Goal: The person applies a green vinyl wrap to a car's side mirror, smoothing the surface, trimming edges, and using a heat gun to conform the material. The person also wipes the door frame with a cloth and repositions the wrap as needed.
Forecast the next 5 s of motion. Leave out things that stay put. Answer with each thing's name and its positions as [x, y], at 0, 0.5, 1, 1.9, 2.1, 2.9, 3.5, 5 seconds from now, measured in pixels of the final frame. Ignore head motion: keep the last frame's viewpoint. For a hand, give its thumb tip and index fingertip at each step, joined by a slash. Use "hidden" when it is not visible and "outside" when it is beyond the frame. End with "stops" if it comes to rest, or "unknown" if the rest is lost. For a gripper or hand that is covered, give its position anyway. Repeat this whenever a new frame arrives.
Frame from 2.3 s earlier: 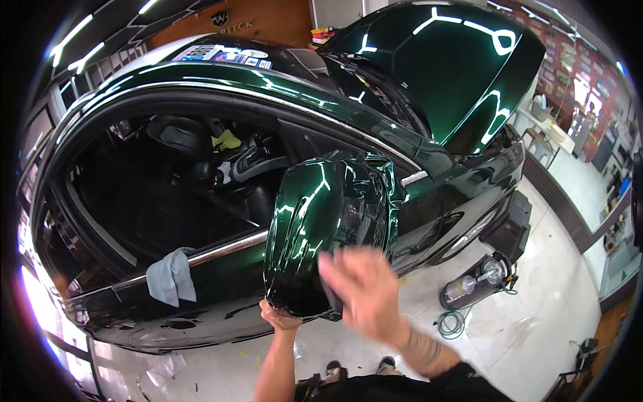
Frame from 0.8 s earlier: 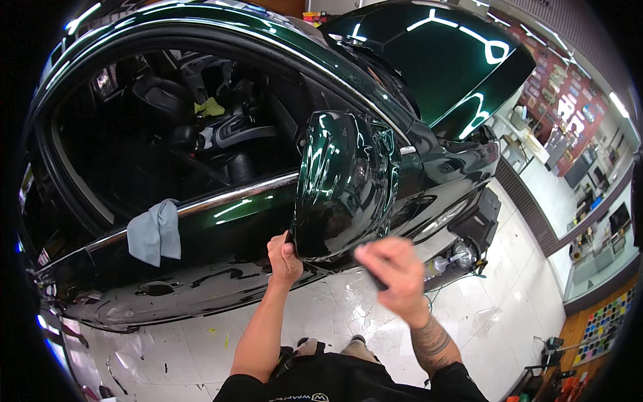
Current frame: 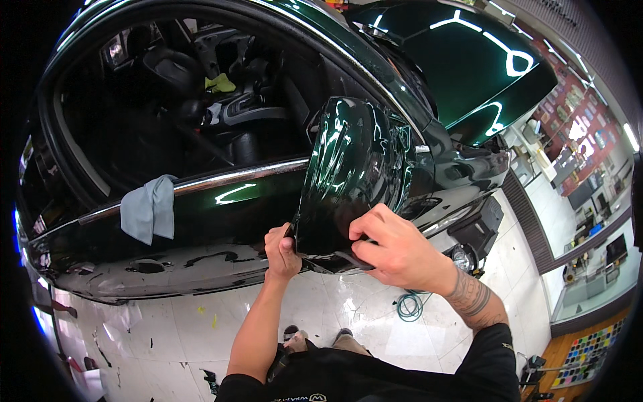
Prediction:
green vinyl wrap sheet: [352, 181] [356, 186] [352, 182] [348, 193] [343, 196] [340, 206] [351, 201] [352, 178]
black squeegee: [362, 256] [340, 275] [349, 251] [327, 264] [328, 267] [343, 266] hidden [369, 223]
left hand: [287, 241]/[300, 236] [293, 231]/[304, 229] [296, 231]/[295, 231] [297, 245]/[292, 258] [310, 258]/[299, 253] [289, 252]/[278, 226] [313, 198]/[313, 177] [312, 220]/[301, 214]
right hand: [366, 262]/[367, 253] [349, 273]/[349, 267] [345, 252]/[351, 247] [339, 278]/[340, 272] [339, 276]/[340, 270] [342, 272]/[342, 269] [322, 286]/[311, 272] [357, 232]/[355, 221]

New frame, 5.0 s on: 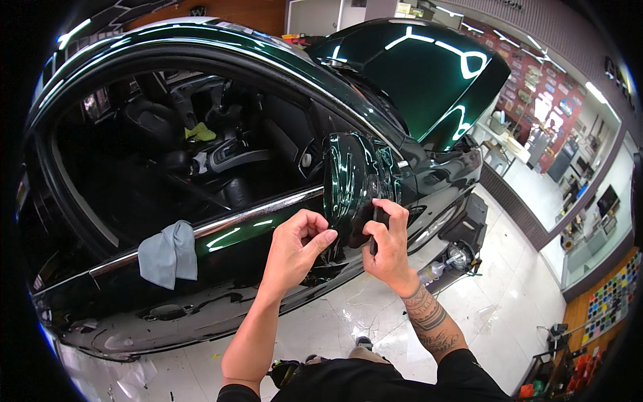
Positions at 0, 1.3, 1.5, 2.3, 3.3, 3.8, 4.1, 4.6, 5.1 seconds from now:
green vinyl wrap sheet: [358, 196] [359, 190] [359, 187] [369, 186] [373, 191] [368, 191] [365, 192] [367, 193] [354, 185]
black squeegee: [377, 229] [349, 215] [349, 212] [344, 215] [360, 214] [351, 210] [354, 206] [356, 211] [350, 204]
left hand: [334, 234]/[323, 232] [321, 200]/[303, 224] [317, 195]/[304, 222] [317, 188]/[304, 210] [327, 185]/[309, 198] [331, 183]/[298, 202] [327, 192]/[306, 212] [329, 183]/[321, 205] [317, 166]/[292, 167]
right hand: [368, 240]/[366, 229] [340, 235]/[347, 224] [341, 234]/[347, 221] [339, 234]/[344, 219] [343, 229]/[349, 217] [336, 226]/[344, 212] [338, 221]/[347, 206] [339, 226]/[347, 209] [337, 221]/[344, 205]

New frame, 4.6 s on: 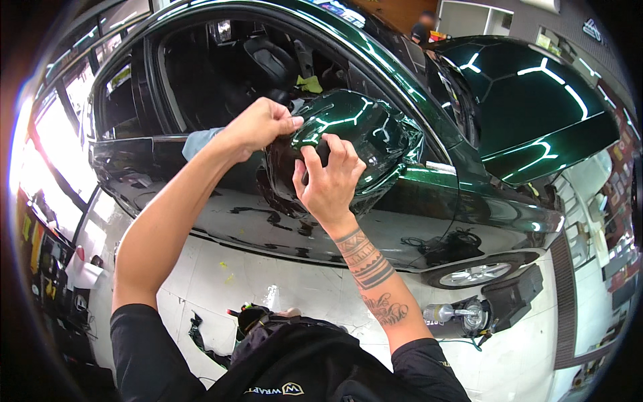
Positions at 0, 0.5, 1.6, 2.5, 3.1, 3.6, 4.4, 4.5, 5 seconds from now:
green vinyl wrap sheet: [344, 149] [352, 146] [345, 147] [328, 149] [324, 155] [317, 144] [326, 133] [326, 133] [322, 148]
black squeegee: [320, 157] [312, 139] [315, 165] [376, 107] [341, 139] [355, 182] [344, 217] [338, 222] [286, 224]
left hand: [303, 122]/[288, 136] [309, 109]/[293, 105] [320, 96]/[299, 108] [314, 94]/[296, 113] [312, 94]/[294, 112] [283, 135]/[278, 147] [278, 154]/[278, 159] [277, 152]/[278, 156] [284, 145]/[286, 147]
right hand: [299, 163]/[305, 147] [298, 157]/[304, 143] [302, 163]/[312, 139] [367, 104]/[350, 93] [342, 132]/[320, 121] [333, 170]/[316, 155] [305, 180]/[309, 140] [298, 192]/[303, 148] [263, 209]/[264, 175]

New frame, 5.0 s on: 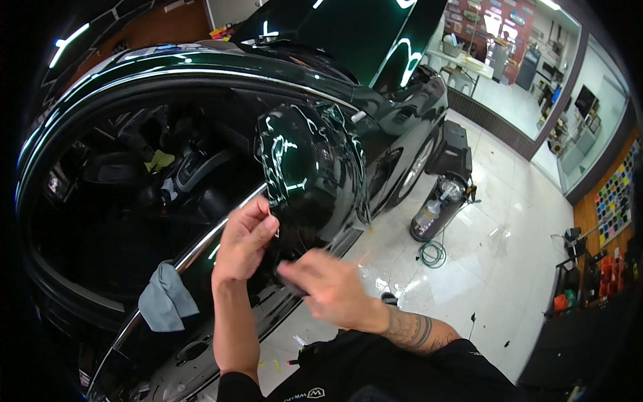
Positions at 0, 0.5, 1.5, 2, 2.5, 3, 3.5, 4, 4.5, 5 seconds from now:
green vinyl wrap sheet: [311, 181] [305, 179] [299, 173] [294, 178] [298, 173] [306, 171] [233, 203] [256, 192] [286, 186] [295, 184]
black squeegee: [291, 279] [329, 228] [296, 196] [308, 193] [325, 174] [391, 273] [443, 226] stops
heat gun with teal hose: [448, 196] [448, 196] [448, 196] [448, 196] [448, 196] [448, 196] [448, 196] [431, 167] [396, 117] [326, 39]
left hand: [276, 214]/[271, 215] [246, 146]/[264, 150] [256, 174]/[250, 159] [244, 168]/[241, 157] [227, 143]/[231, 151] [237, 114]/[243, 123] [174, 143]/[171, 151] [200, 114]/[193, 130] [224, 131]/[207, 158] [231, 129]/[207, 138]
right hand: [311, 285]/[284, 259] [334, 233]/[308, 224] [315, 165]/[308, 143] [319, 169]/[312, 145] [320, 158]/[314, 136] [436, 175]/[439, 168] [403, 176]/[398, 167] [470, 202]/[469, 204] [482, 133]/[480, 133] [354, 54]/[342, 39]

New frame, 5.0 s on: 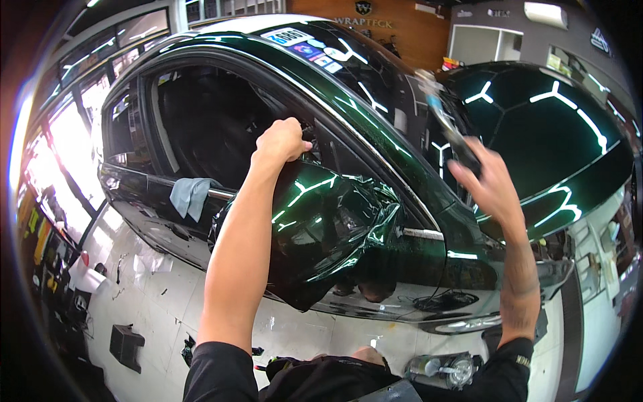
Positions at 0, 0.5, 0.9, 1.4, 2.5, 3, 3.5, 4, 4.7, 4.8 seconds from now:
green vinyl wrap sheet: [316, 229] [325, 225] [329, 216] [332, 208] [330, 208] [246, 190] [294, 211] [313, 206] [317, 199] [318, 196]
heat gun with teal hose: [450, 133] [395, 116] [374, 109] [372, 109] [405, 97] [459, 359] hidden hidden hidden hidden
left hand: [310, 149]/[293, 139] [316, 125]/[300, 128] [320, 124]/[299, 125] [330, 119]/[309, 118] [303, 104]/[309, 105] [230, 85]/[239, 80] [303, 93]/[282, 103] [320, 105]/[301, 113] [326, 101]/[304, 112] [326, 99]/[305, 110]
right hand: [453, 169]/[461, 143] [393, 124]/[383, 107] [360, 117]/[349, 105] [361, 116]/[351, 101] [390, 107]/[385, 92] [456, 358]/[461, 356] [483, 315]/[480, 313] [303, 137]/[308, 147] [301, 143]/[314, 148] [302, 142]/[316, 147]

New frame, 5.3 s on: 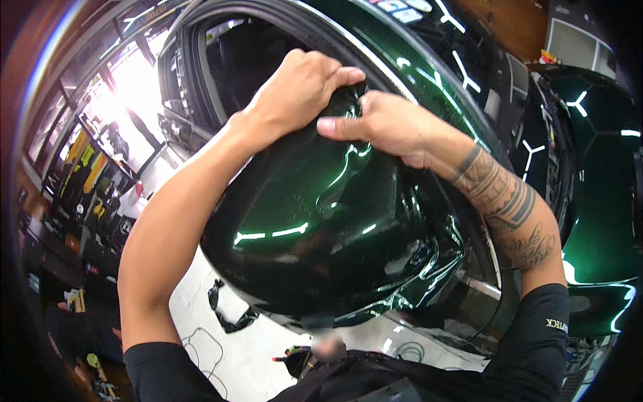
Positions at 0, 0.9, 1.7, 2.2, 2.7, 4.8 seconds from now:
green vinyl wrap sheet: [327, 221] [322, 232] [323, 226] [316, 240] [323, 236] [324, 257]
black squeegee: [390, 392] [370, 114] [450, 300] [352, 228] [382, 268] [347, 225]
left hand: [364, 75]/[341, 79] [339, 116]/[319, 120] [339, 144]/[323, 143] [354, 139]/[331, 144] [359, 140]/[330, 144] [373, 160]/[351, 170]
right hand: [312, 122]/[343, 145] [388, 120]/[396, 111] [448, 351]/[466, 324] [346, 244]/[324, 222] [367, 302]/[351, 288] [310, 260]/[291, 240]

